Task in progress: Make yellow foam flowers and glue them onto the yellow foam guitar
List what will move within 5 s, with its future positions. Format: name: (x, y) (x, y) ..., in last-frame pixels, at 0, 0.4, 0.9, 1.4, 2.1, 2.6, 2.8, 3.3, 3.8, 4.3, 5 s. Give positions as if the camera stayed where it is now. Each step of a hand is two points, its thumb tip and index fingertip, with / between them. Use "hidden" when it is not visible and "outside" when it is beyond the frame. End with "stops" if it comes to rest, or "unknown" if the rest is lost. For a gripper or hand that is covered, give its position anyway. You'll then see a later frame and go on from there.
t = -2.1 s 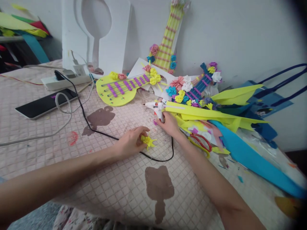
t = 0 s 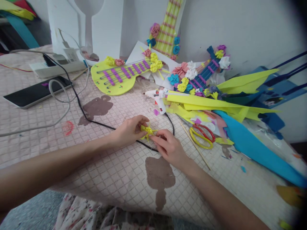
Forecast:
yellow foam flower: (148, 132) (149, 132) (149, 132) (149, 132) (149, 132) (150, 131) (151, 131) (149, 134) (150, 134) (155, 132) (157, 131)
thin wooden skewer: (196, 147) (196, 147) (196, 147) (196, 147) (183, 132) (171, 136) (172, 136) (171, 139) (157, 141) (169, 137) (168, 137)
left hand: (146, 133)/(149, 123) (145, 133)/(149, 125) (144, 129)/(148, 123) (143, 123)/(146, 125) (139, 132)/(140, 130) (138, 135)/(141, 135) (143, 133)/(144, 135) (141, 135)/(140, 136) (139, 137)/(142, 139) (150, 136)/(150, 133) (151, 134)/(150, 134)
right hand: (158, 143)/(149, 138) (160, 142)/(152, 136) (176, 133)/(170, 129) (196, 135)/(201, 139) (182, 133)/(181, 133) (171, 138)/(170, 137) (171, 137)/(170, 138) (164, 141)/(165, 139) (158, 142)/(156, 143) (163, 137)/(163, 141) (163, 139)/(163, 142)

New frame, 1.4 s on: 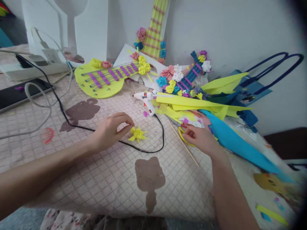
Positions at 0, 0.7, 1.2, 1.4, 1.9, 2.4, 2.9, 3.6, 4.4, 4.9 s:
yellow foam flower: (138, 134) (138, 134) (139, 134) (140, 134) (138, 137) (139, 136) (144, 134) stops
thin wooden skewer: (185, 144) (170, 132) (159, 137) (160, 137) (159, 140) (146, 142) (157, 138) (156, 138) (153, 137) (153, 137)
left hand: (131, 126)/(134, 127) (127, 135)/(129, 133) (127, 138)/(130, 138) (131, 136)/(133, 137) (129, 138)/(129, 138) (128, 140)/(130, 142) (139, 138)/(138, 136) (140, 136)/(139, 137) (143, 138)/(142, 139) (140, 139)/(142, 139)
right hand: (184, 135)/(188, 138) (170, 134)/(168, 134) (160, 139)/(158, 138) (160, 138)/(158, 139) (153, 142)/(153, 140) (147, 144)/(145, 145) (152, 139)/(152, 143) (152, 140)/(152, 143) (150, 140)/(146, 134) (152, 140)/(148, 138)

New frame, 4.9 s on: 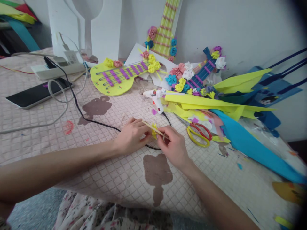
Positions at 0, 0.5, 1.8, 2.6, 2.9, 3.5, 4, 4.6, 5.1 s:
left hand: (149, 135)/(151, 136) (150, 135)/(150, 136) (152, 135)/(151, 137) (151, 136)/(151, 138) (152, 136)/(150, 137) (149, 135)/(148, 138) (149, 134)/(148, 137) (148, 137)/(146, 141) (148, 135)/(141, 141)
right hand: (161, 137)/(157, 135) (160, 138)/(155, 135) (159, 137)/(157, 137) (158, 138)/(156, 137) (159, 139)/(157, 139) (162, 135)/(158, 133) (159, 138)/(154, 135) (155, 140)/(153, 138) (155, 139)/(154, 140)

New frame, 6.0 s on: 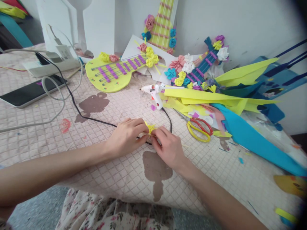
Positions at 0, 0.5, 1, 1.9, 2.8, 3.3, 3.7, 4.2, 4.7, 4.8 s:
yellow foam flower: (151, 128) (152, 129) (152, 130) (151, 130) (151, 131) (150, 131) (150, 131) (150, 132) (148, 124) (147, 123)
thin wooden skewer: (168, 139) (168, 139) (168, 140) (167, 141) hidden hidden (168, 140) (168, 142) (190, 135) (189, 138)
left hand: (147, 135)/(146, 135) (148, 135)/(151, 135) (147, 134)/(150, 135) (148, 136)/(149, 138) (149, 135)/(147, 136) (149, 136)/(146, 136) (149, 135)/(147, 137) (148, 135)/(145, 137) (144, 127)/(145, 128) (143, 127)/(143, 128)
right hand: (153, 137)/(152, 139) (156, 136)/(153, 138) (155, 137)/(152, 139) (155, 138)/(152, 139) (152, 137)/(153, 140) (153, 137)/(153, 140) (152, 137)/(152, 140) (154, 139)/(154, 142) (186, 124)/(186, 124) (181, 120)/(180, 118)

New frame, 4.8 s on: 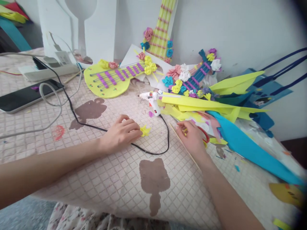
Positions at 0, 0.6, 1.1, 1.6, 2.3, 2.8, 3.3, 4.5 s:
white hot glue gun: (152, 97) (152, 96) (174, 128) (165, 136) (164, 139) (164, 139) (165, 139) (169, 129)
yellow foam flower: (144, 131) (141, 128) (140, 124) (141, 125) (141, 127) stops
thin wooden skewer: (186, 147) (173, 131) (173, 131) (173, 131) (173, 131) (173, 131) (173, 131) hidden
left hand: (140, 135)/(141, 136) (133, 131)/(137, 134) (132, 127)/(137, 129) (134, 128)/(137, 130) (134, 129)/(138, 133) (134, 130)/(137, 133) (137, 132)/(137, 133) (136, 132)/(137, 128)
right hand: (178, 128)/(177, 125) (150, 107)/(152, 109) (169, 145)/(169, 146) (163, 152)/(169, 157) (162, 154)/(165, 155) (162, 154)/(166, 155) (164, 153)/(167, 155) (167, 142)/(169, 155)

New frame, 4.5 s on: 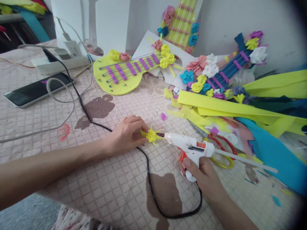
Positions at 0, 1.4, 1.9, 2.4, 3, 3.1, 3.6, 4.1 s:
white hot glue gun: (192, 148) (192, 148) (192, 148) (192, 147) (191, 147) (191, 147) (193, 147) (180, 120)
yellow foam flower: (152, 135) (152, 137) (153, 136) (153, 136) (152, 135) (152, 134) (151, 135) (145, 128)
left hand: (145, 138)/(147, 134) (148, 140)/(148, 138) (147, 141)/(148, 140) (147, 139)/(148, 140) (147, 138)/(147, 132) (147, 138)/(147, 131) (146, 138)/(149, 128) (140, 131)/(144, 119)
right hand: (183, 158)/(184, 172) (182, 157)/(182, 173) (182, 158)/(183, 174) (182, 158)/(184, 174) (181, 158)/(184, 175) (181, 159)/(184, 175) (183, 158)/(184, 174) (173, 129)/(175, 132)

